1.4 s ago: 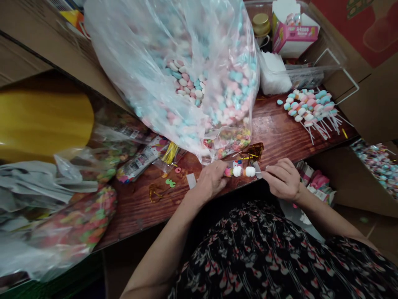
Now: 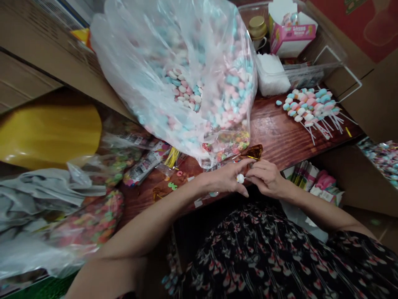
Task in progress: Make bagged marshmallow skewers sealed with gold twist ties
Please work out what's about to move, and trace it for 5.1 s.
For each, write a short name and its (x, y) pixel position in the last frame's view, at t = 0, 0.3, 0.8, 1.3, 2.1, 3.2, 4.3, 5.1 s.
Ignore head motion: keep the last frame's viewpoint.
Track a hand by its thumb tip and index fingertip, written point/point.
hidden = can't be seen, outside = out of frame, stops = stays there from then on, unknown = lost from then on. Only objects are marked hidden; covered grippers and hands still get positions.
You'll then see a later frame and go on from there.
marshmallow skewer: (240, 179) (237, 178) (231, 178) (230, 177) (230, 185) (218, 175) (219, 203) (229, 197)
clear printed candy bag: (238, 179) (235, 178) (229, 178) (228, 177) (228, 185) (218, 177) (217, 206) (229, 198)
left hand: (249, 197)/(259, 165) (246, 194)/(255, 155) (238, 191)/(232, 187) (231, 182)/(226, 182) (233, 192)/(227, 190) (217, 169)/(219, 165) (232, 190)/(230, 200) (240, 189)/(236, 197)
right hand: (249, 177)/(246, 179) (243, 176)/(241, 180) (245, 173)/(242, 178) (251, 179)/(248, 185) (247, 191)/(247, 193) (221, 171)/(224, 176) (238, 185)/(230, 188) (252, 175)/(250, 176)

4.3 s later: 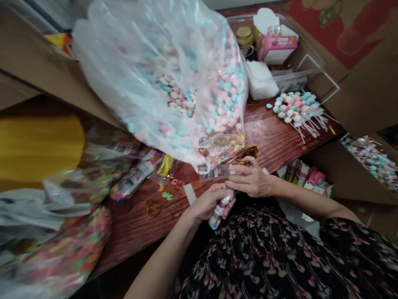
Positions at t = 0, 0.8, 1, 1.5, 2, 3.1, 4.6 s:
marshmallow skewer: (221, 208) (231, 200) (220, 199) (227, 198) (231, 189) (233, 185) (226, 177)
clear printed candy bag: (220, 210) (231, 202) (220, 201) (226, 201) (231, 192) (232, 187) (227, 180)
gold twist tie: hidden hidden hidden (252, 153) (246, 162) (232, 181) (226, 161)
left hand: (234, 193)/(232, 203) (242, 191)/(238, 200) (226, 185)/(226, 193) (233, 183)/(234, 190) (238, 175)/(238, 180) (239, 183)/(238, 192) (235, 204)/(243, 204)
right hand: (239, 188)/(231, 191) (252, 177)/(249, 178) (260, 158)/(259, 158) (258, 156)/(258, 158) (255, 164)/(249, 164) (240, 183)/(241, 184) (228, 167)/(232, 171)

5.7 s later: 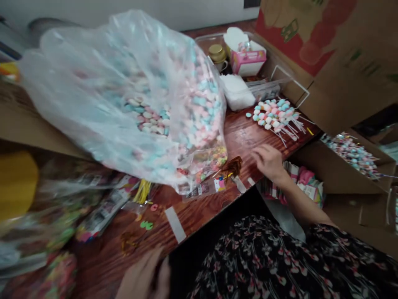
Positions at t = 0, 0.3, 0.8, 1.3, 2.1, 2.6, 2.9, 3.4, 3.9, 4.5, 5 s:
marshmallow skewer: hidden hidden (277, 126) (265, 152) (264, 156) (265, 157) (235, 178) (226, 181) (220, 186) (220, 190) (227, 195)
clear printed candy bag: (205, 189) (213, 182) (211, 185) (214, 185) (210, 188) (207, 187) (207, 187) (209, 188) (209, 188) (213, 192) (222, 197)
left hand: (178, 244)/(178, 231) (206, 190)/(209, 185) (207, 193)/(209, 189) (211, 194)/(213, 186) (208, 194)/(211, 192) (205, 189)/(202, 192) (205, 190)/(202, 192) (206, 191)/(204, 193) (205, 193)/(203, 192) (212, 196)/(214, 187) (232, 203)/(223, 199)
right hand: (255, 154)/(253, 154) (282, 131)/(282, 127) (282, 129)/(280, 131) (280, 155)/(277, 156) (272, 152)/(277, 159) (282, 156)/(281, 159) (255, 176)/(251, 179) (248, 175)/(245, 178) (238, 180)/(238, 183) (240, 189)/(236, 189) (241, 193)/(241, 194)

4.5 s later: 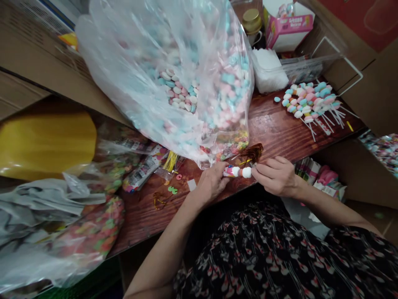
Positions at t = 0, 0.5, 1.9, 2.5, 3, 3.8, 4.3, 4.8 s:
marshmallow skewer: (236, 172) (242, 178) (237, 181) (235, 184) (240, 185) (228, 179) (230, 190) (216, 213)
clear printed candy bag: (230, 172) (238, 179) (234, 182) (233, 185) (238, 186) (227, 181) (230, 192) (216, 215)
left hand: (227, 176)/(229, 169) (246, 186)/(237, 181) (238, 188)/(233, 186) (240, 189)/(237, 186) (246, 192)/(244, 188) (229, 169)/(229, 166) (227, 174)/(233, 178) (232, 196)/(231, 204)
right hand: (257, 175)/(252, 174) (259, 179)/(257, 179) (251, 173)/(246, 175) (249, 180)/(243, 182) (245, 183)/(238, 185) (239, 167)/(237, 154) (229, 169)/(226, 172) (237, 191)/(230, 191)

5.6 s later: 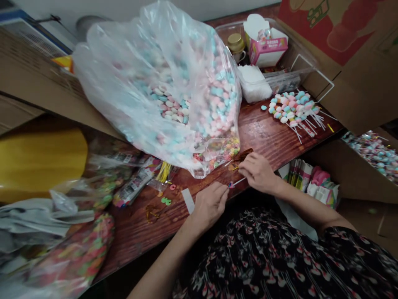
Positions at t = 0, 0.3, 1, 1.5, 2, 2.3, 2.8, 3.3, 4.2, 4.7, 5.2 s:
marshmallow skewer: (226, 190) (213, 195) (217, 193) (220, 186) (220, 191) (223, 185) (219, 212) (220, 220) (220, 171) (202, 228) outside
clear printed candy bag: (226, 191) (212, 197) (217, 195) (220, 188) (219, 192) (223, 186) (218, 213) (218, 220) (220, 172) (204, 229) outside
gold twist tie: hidden hidden (225, 170) (235, 161) (222, 176) (221, 176) (232, 192) (237, 210) hidden hidden hidden
left hand: (227, 192)/(230, 195) (218, 183)/(220, 187) (224, 177)/(224, 178) (227, 179)/(228, 183) (224, 182)/(225, 190) (226, 182)/(228, 189) (235, 204)/(234, 206) (238, 225)/(236, 224) (239, 201)/(234, 200) (191, 239)/(184, 204) outside
right hand: (239, 170)/(239, 173) (234, 153)/(233, 153) (229, 171)/(229, 174) (239, 169)/(237, 172) (229, 179)/(220, 177) (228, 183)/(232, 182) (239, 199)/(239, 201) (244, 220)/(241, 215) (227, 174)/(230, 179) (183, 226)/(191, 218) (186, 229)/(190, 227)

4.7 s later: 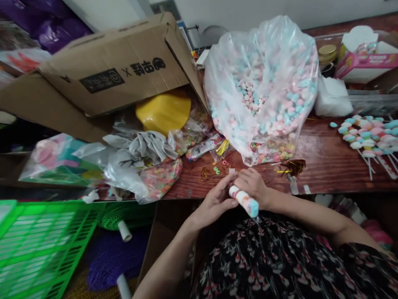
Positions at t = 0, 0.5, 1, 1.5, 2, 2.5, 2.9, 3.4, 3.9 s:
marshmallow skewer: (244, 201) (185, 235) hidden hidden hidden hidden hidden hidden hidden
clear printed candy bag: (245, 203) (186, 235) hidden hidden hidden hidden hidden hidden hidden
clear printed candy bag: hidden hidden hidden (202, 147) (245, 169) (263, 175) (259, 173) stops
marshmallow skewer: hidden hidden hidden hidden hidden hidden hidden (370, 139) (331, 153)
left hand: (239, 202)/(239, 175) (175, 239)/(177, 233) (201, 146)/(201, 146) (198, 153)/(199, 158) (247, 177)/(250, 174) (259, 178)/(264, 176) (256, 175)/(258, 175) (257, 176)/(259, 174) (259, 174)/(260, 175)
right hand: (232, 191)/(237, 189) (229, 195)/(231, 196) (246, 186)/(245, 190) (233, 169)/(231, 173) (248, 174)/(250, 180) (280, 175)/(278, 179) (354, 163)/(347, 162) (363, 149)/(361, 151) (350, 166)/(343, 167)

